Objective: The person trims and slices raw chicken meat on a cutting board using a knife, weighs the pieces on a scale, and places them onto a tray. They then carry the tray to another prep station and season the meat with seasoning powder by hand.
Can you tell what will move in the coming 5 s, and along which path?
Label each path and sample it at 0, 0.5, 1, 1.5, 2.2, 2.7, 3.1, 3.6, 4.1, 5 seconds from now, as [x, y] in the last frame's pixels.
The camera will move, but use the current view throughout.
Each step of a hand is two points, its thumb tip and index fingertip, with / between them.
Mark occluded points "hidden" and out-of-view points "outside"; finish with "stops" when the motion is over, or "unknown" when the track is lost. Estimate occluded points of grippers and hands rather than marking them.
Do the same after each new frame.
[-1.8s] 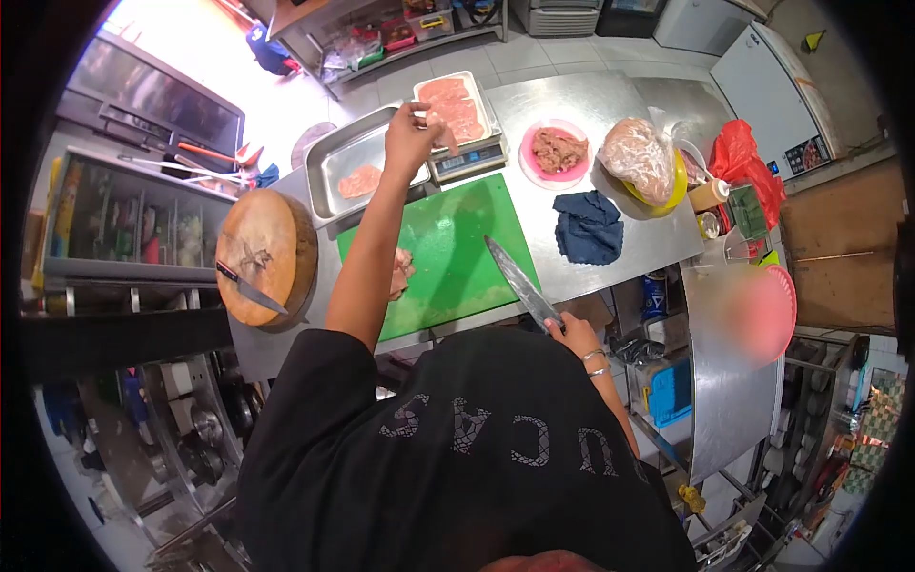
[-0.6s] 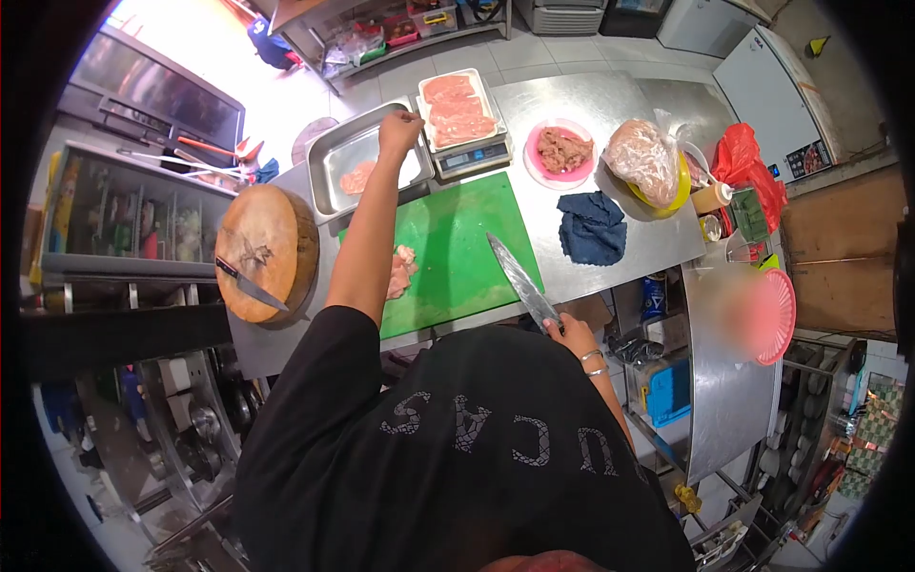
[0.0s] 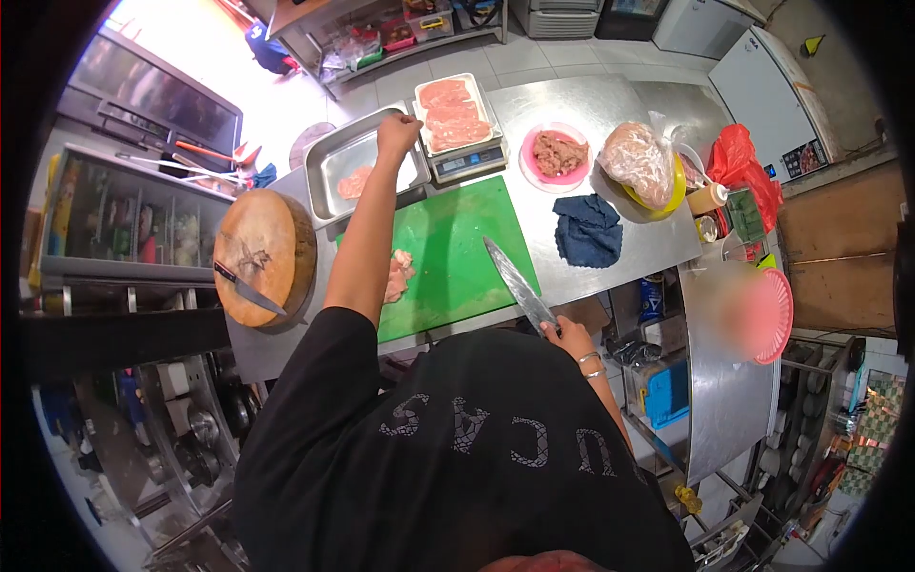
large chef's knife with black handle: [525, 295] [524, 295] [526, 296] [526, 297] [512, 270] [486, 252] [473, 248] [476, 263] stops
left hand: [422, 123]/[414, 126] [425, 124]/[418, 128] [433, 129]/[425, 132] [450, 129]/[442, 129] [355, 244]/[351, 240] [358, 301]/[353, 295] [370, 316]/[364, 309] [377, 321]/[374, 314] [377, 324]/[373, 317] [392, 326]/[381, 315]
right hand: [545, 324]/[558, 331] [546, 327]/[561, 332] [547, 329]/[561, 333] [548, 330]/[562, 333] [528, 310]/[539, 306] [498, 298]/[499, 282] [477, 293]/[480, 285] outside/[344, 561] outside/[347, 541] [487, 133]/[495, 132]

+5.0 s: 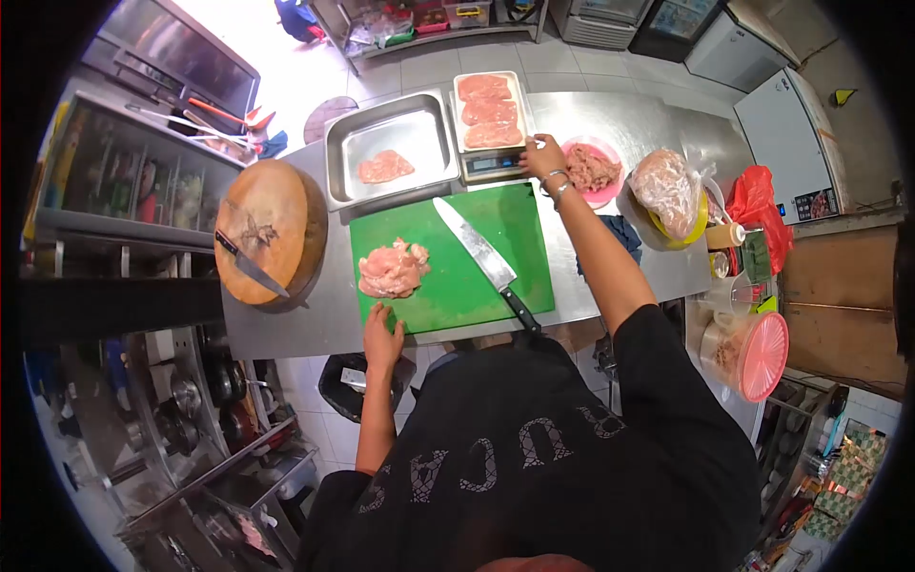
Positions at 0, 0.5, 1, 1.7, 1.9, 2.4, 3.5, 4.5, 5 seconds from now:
white tray of chicken slices: [489, 112] [509, 145] [648, 307] [656, 356] [644, 381] [613, 476] outside outside outside
raw chicken slice: [492, 134] [508, 171] [633, 333] [633, 378] [618, 398] [591, 478] [499, 569] outside outside
left hand: [401, 323]/[390, 309] [400, 320]/[388, 308] [521, 230]/[517, 201] [537, 193]/[518, 159] [537, 199]/[521, 162] [601, 369]/[609, 352] [511, 437]/[505, 424] [600, 518]/[599, 511] [597, 540]/[597, 532]
right hand: [525, 137]/[532, 138] [540, 178]/[539, 178] [648, 357]/[649, 345] [637, 406]/[642, 396] [618, 427]/[624, 416] [577, 498]/[584, 490] [480, 569]/[488, 568] outside outside

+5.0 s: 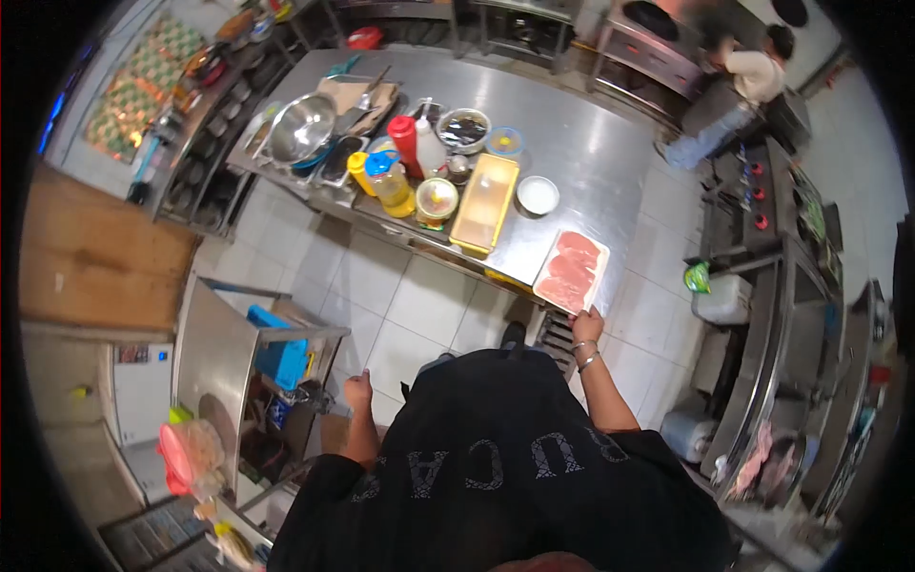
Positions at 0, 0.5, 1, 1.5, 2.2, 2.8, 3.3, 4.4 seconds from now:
white tray of chicken slices: [570, 272] [562, 247] stops
raw chicken slice: [562, 293] [556, 269] stops
translucent seasoning box lid: [485, 200] [485, 200] [485, 200] [483, 199] [520, 221] [519, 212] stops
left hand: [368, 370]/[364, 380] [372, 371]/[358, 369] [449, 254]/[438, 246] [465, 243]/[456, 239] [470, 256]/[466, 242] [380, 324]/[371, 318] [379, 412]/[377, 416] [385, 428]/[383, 428]
right hand: [583, 310]/[577, 305] [574, 288]/[575, 272] [562, 292]/[569, 279] [564, 291]/[580, 283] [555, 259]/[558, 251] [509, 244]/[512, 246] [484, 215]/[487, 212] [504, 169]/[507, 172]

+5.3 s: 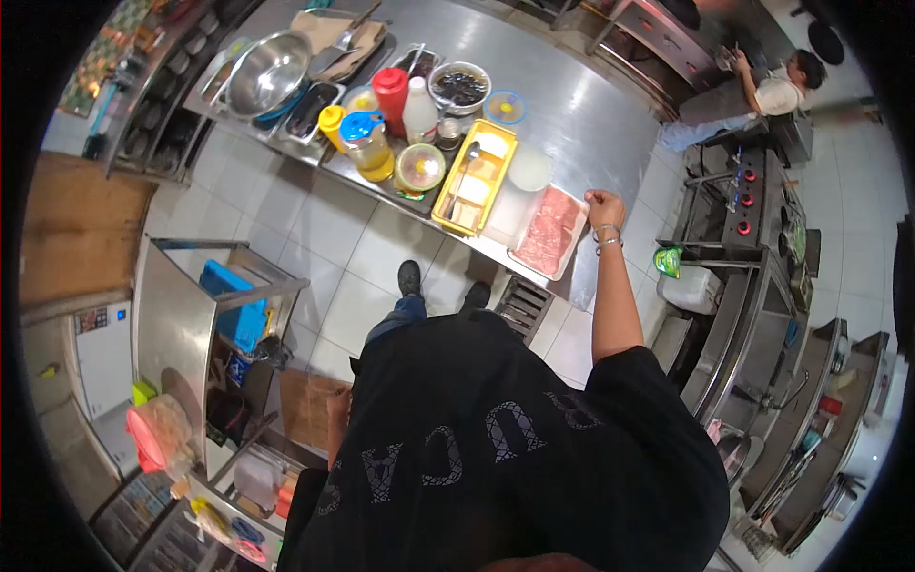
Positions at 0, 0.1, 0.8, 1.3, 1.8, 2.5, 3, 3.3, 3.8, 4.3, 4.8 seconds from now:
left hand: [350, 385]/[354, 388] [346, 383]/[350, 387] [350, 360]/[342, 355] [352, 360]/[345, 353] [350, 357]/[343, 352] [350, 362]/[344, 357] [344, 369]/[339, 365] [343, 398]/[340, 397] [351, 397]/[349, 395] [336, 352]/[330, 349] [343, 371]/[337, 365]
right hand: [589, 194]/[591, 193] [592, 210]/[593, 208] [587, 239]/[588, 238] [567, 262]/[563, 257] [571, 260]/[573, 257] [578, 238]/[576, 236] [515, 158]/[515, 151] [495, 140]/[500, 143] [565, 172]/[563, 169] [599, 211]/[595, 207] [585, 210]/[582, 205]

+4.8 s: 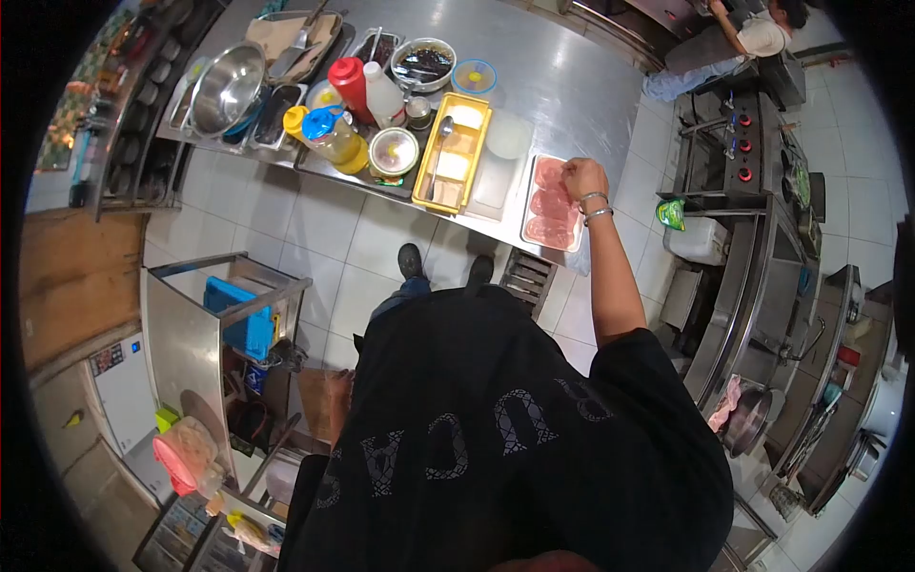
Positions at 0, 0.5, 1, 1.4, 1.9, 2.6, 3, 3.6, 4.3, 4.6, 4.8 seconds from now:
left hand: [351, 366]/[345, 361] [353, 359]/[349, 356] [349, 358]/[341, 351] [337, 344]/[332, 339] [345, 354]/[338, 346] [347, 360]/[340, 353] [346, 359]/[340, 353] [348, 365]/[339, 359] [347, 368]/[342, 364] stops
right hand: [572, 171]/[568, 166] [570, 192]/[570, 189] [541, 242]/[564, 227] [539, 249]/[569, 232] [514, 252]/[542, 227] [532, 224]/[556, 204] [529, 214]/[556, 194] [535, 189]/[558, 169] [547, 196]/[577, 182] [532, 178]/[558, 159] [532, 180]/[549, 158]

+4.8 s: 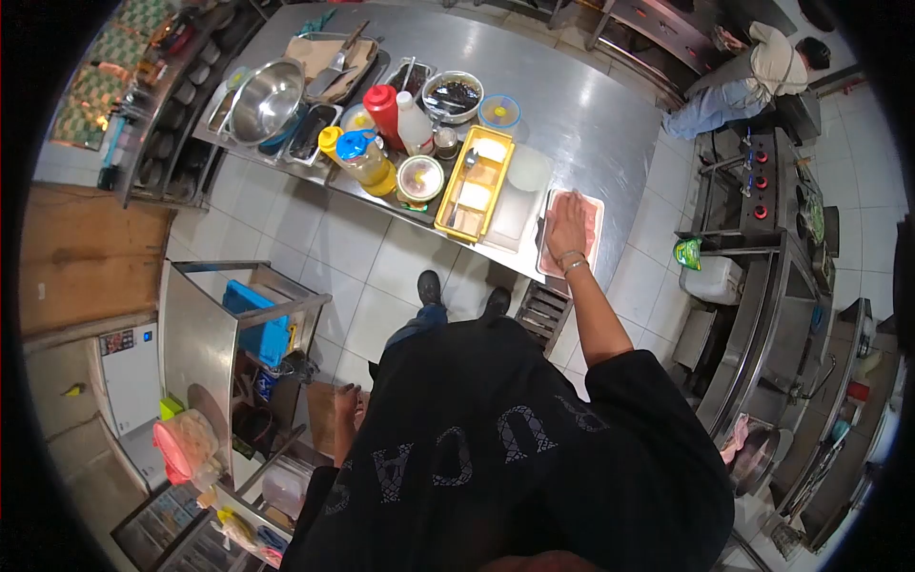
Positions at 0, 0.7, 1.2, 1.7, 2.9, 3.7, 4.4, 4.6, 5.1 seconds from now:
stainless steel seasoning shaker: [445, 142] [445, 142] [445, 142] [450, 143] [509, 117] [596, 270] [598, 268] [609, 269] [593, 236]
left hand: [360, 385]/[354, 381] [365, 388]/[358, 383] [359, 376]/[355, 377] [369, 397]/[367, 400] [370, 392]/[372, 398] [349, 324]/[344, 319] [344, 351]/[339, 348] [348, 344]/[342, 341] [348, 361]/[343, 359]
right hand: [550, 214]/[567, 193] [546, 270]/[568, 245] [548, 277]/[569, 255] [452, 158]/[459, 114] [506, 118]/[520, 106] [590, 259]/[587, 266] [586, 256]/[588, 263] [598, 254]/[596, 265] [579, 224]/[580, 231]

